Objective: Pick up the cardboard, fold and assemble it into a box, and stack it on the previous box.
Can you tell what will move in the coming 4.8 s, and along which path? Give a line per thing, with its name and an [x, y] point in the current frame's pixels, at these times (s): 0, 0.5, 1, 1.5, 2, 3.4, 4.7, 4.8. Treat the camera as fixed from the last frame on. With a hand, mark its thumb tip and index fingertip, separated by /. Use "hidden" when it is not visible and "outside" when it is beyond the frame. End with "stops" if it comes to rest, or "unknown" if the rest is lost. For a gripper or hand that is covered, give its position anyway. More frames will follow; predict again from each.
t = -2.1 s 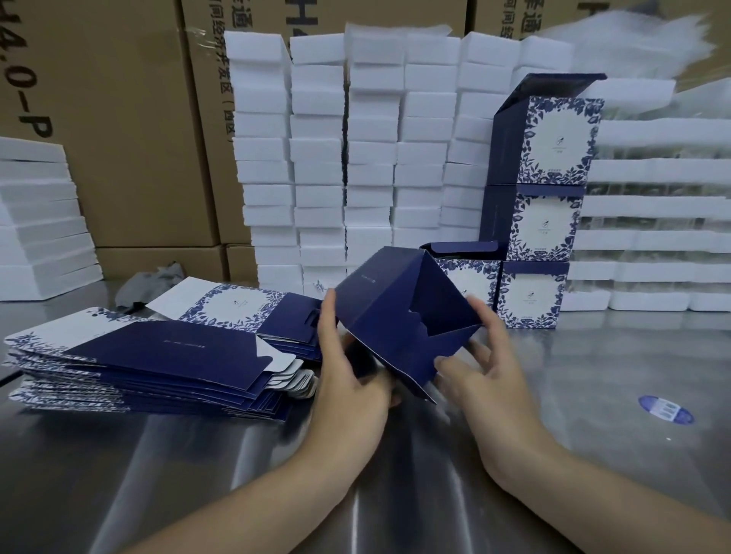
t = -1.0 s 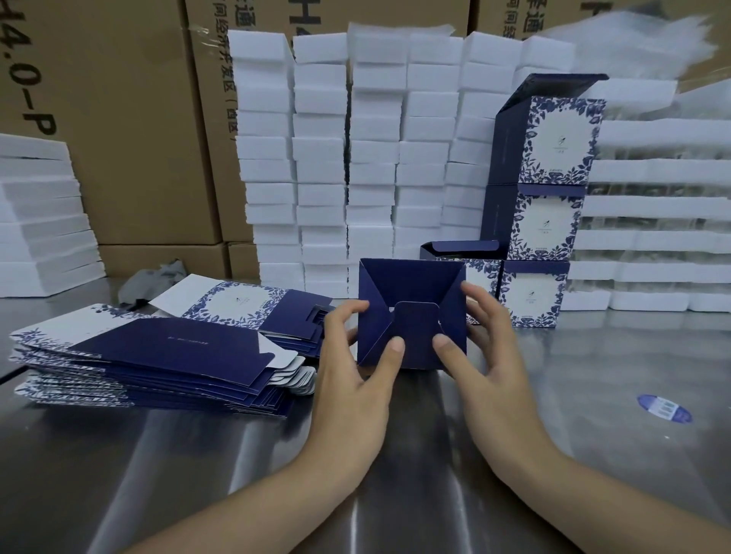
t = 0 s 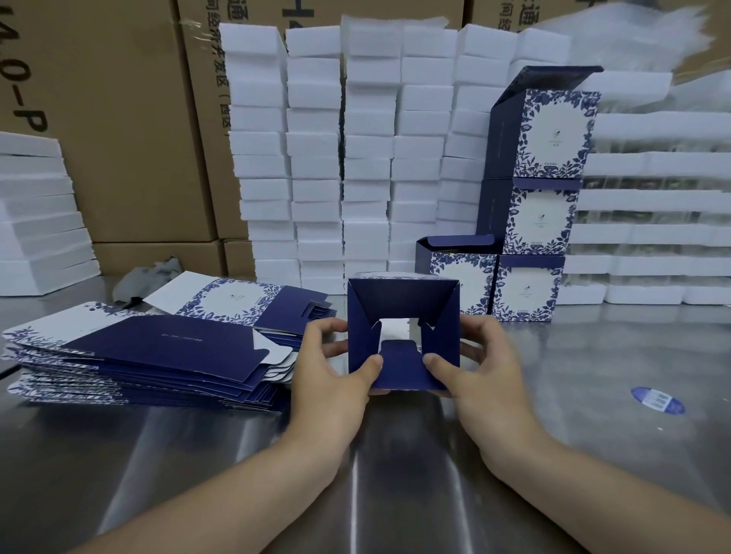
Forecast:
navy floral cardboard box: [403, 331] [402, 303] [438, 290] [424, 287] [410, 290] [416, 290] [373, 315] [385, 318]
left hand: [377, 349]/[349, 320] [378, 339]/[350, 309] [389, 355]/[395, 382] [371, 356]/[371, 376] [382, 339]/[389, 374] [386, 343]/[382, 368] [364, 331]/[339, 302] [359, 330]/[349, 305]
right hand: [425, 354]/[443, 321] [382, 363]/[387, 397] [407, 358]/[416, 386] [428, 356]/[428, 382] [422, 350]/[417, 375] [411, 342]/[417, 369] [403, 336]/[417, 327] [404, 332]/[425, 333]

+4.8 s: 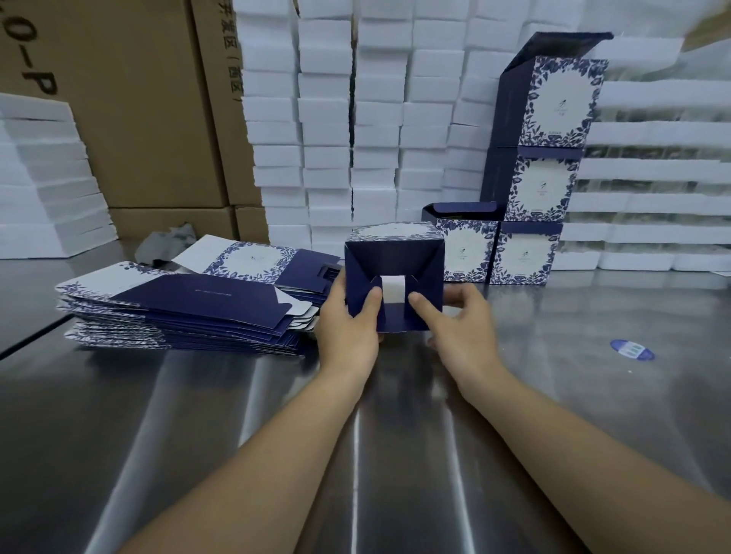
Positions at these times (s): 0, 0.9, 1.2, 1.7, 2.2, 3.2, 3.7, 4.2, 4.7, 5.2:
navy floral cardboard box: [395, 276] [409, 290] [407, 295] [402, 287] [426, 275] [409, 292] [411, 284] [428, 255] [411, 237] [417, 251]
left hand: [372, 287]/[363, 265] [397, 270]/[357, 280] [382, 275]/[368, 288] [391, 291]/[390, 284] [430, 294]/[381, 233] [394, 287]/[364, 265] [379, 260]/[370, 252] [376, 245]/[390, 249] [376, 259]/[375, 252] [377, 272]/[378, 265]
right hand: [413, 289]/[431, 290] [422, 269]/[442, 287] [416, 272]/[424, 288] [408, 289]/[420, 270] [473, 253]/[436, 260] [408, 288]/[418, 281] [434, 253]/[407, 272] [462, 262]/[460, 278] [429, 302]/[441, 277] [467, 269]/[415, 292]

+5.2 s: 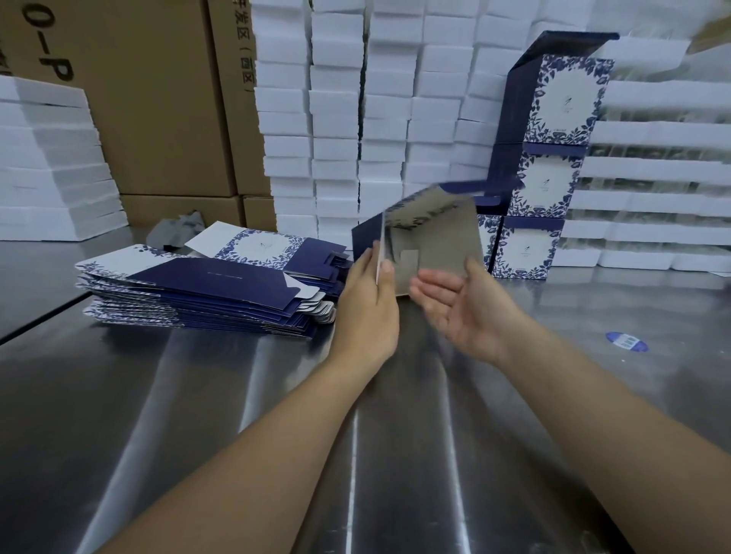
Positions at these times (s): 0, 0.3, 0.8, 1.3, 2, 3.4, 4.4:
navy floral cardboard box: [423, 240] [464, 244] [489, 264] [468, 242] [432, 248] [430, 232] [446, 231]
left hand: [383, 258]/[384, 253] [411, 265]/[419, 265] [442, 266]/[450, 246] [404, 286]/[424, 213] [398, 276]/[390, 242] [396, 281]/[428, 300] [406, 274]/[417, 299]
right hand: [469, 258]/[419, 279] [460, 250]/[439, 249] [456, 242]/[436, 236] [431, 227]/[424, 224] [427, 285]/[411, 296] [402, 274]/[400, 299] [411, 277]/[418, 294]

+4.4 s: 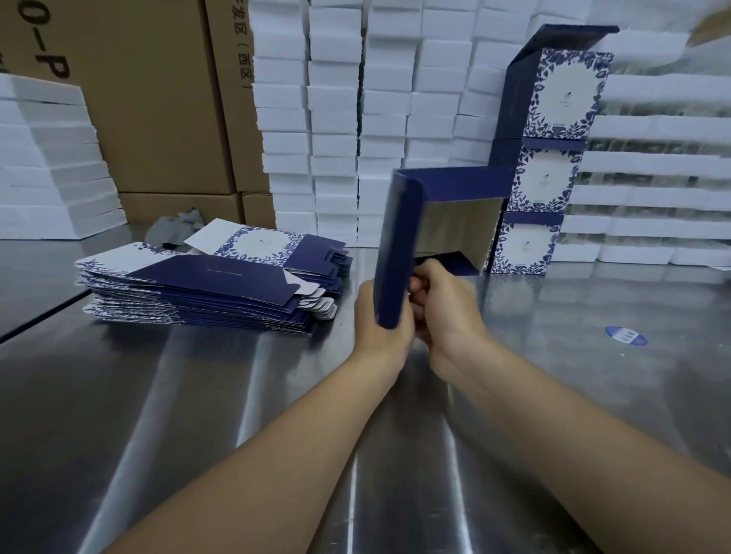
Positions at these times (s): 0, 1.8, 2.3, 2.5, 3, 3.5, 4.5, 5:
navy floral cardboard box: [445, 226] [355, 237] [384, 228] [401, 225] [445, 220] [460, 231] [434, 225] [416, 226]
left hand: [406, 270]/[417, 295] [383, 268]/[416, 294] [381, 274]/[399, 281] unknown
right hand: [411, 273]/[418, 289] [401, 280]/[399, 293] [404, 237]/[434, 212] unknown

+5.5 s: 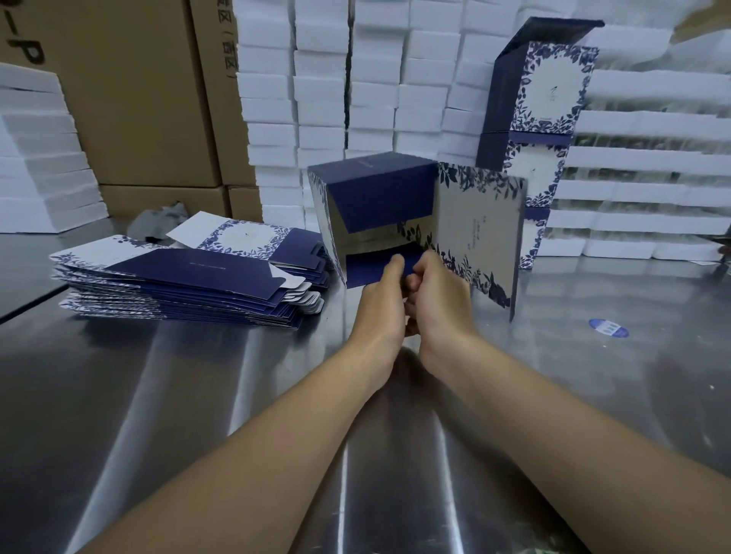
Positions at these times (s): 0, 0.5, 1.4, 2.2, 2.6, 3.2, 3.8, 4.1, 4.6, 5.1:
navy floral cardboard box: [394, 220] [393, 216] [407, 243] [412, 261] [393, 273] stops
left hand: [399, 264]/[422, 288] [397, 268]/[425, 279] [382, 242]/[348, 213] [402, 228]/[413, 217] [354, 226]/[341, 206] [383, 247]/[391, 238] [376, 246]/[382, 241] [376, 248]/[376, 243] [398, 247]/[394, 235] [394, 242]/[394, 234]
right hand: [415, 271]/[413, 291] [417, 259]/[405, 281] [432, 237]/[459, 205] [426, 219]/[445, 215] [425, 224]/[449, 218] [393, 253]/[393, 237] [397, 246]/[391, 238] [397, 242]/[390, 240] [409, 244]/[402, 238] [414, 244]/[409, 236]

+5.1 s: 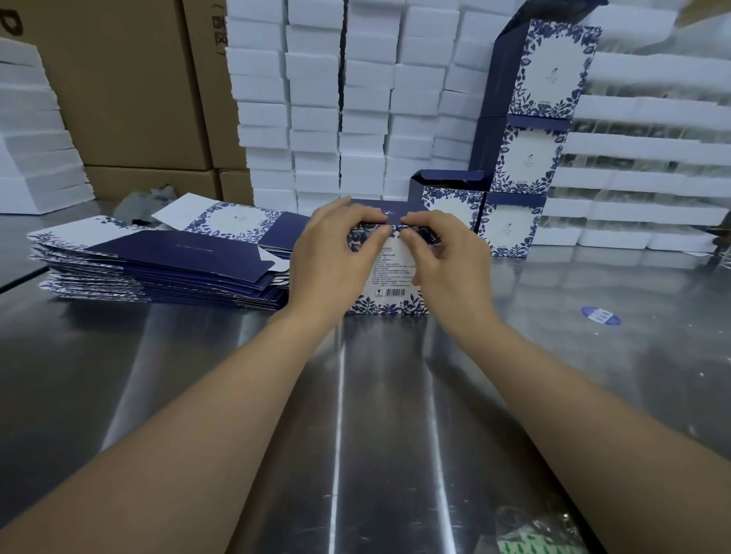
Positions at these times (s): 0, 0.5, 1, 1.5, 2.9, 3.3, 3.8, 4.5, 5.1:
left hand: [386, 225]/[386, 217] [380, 224]/[383, 218] [371, 223]/[368, 215] [357, 213]/[359, 225] [383, 244]/[382, 229] [376, 245]/[380, 245] [371, 243]/[373, 242] [361, 245]/[347, 207] [358, 238]/[343, 211]
right hand: [407, 228]/[401, 219] [406, 226]/[404, 222] [421, 229]/[412, 218] [428, 228]/[417, 223] [397, 247]/[400, 227] [389, 250]/[385, 250] [404, 248]/[401, 247] [420, 246]/[427, 214] [415, 247]/[423, 222]

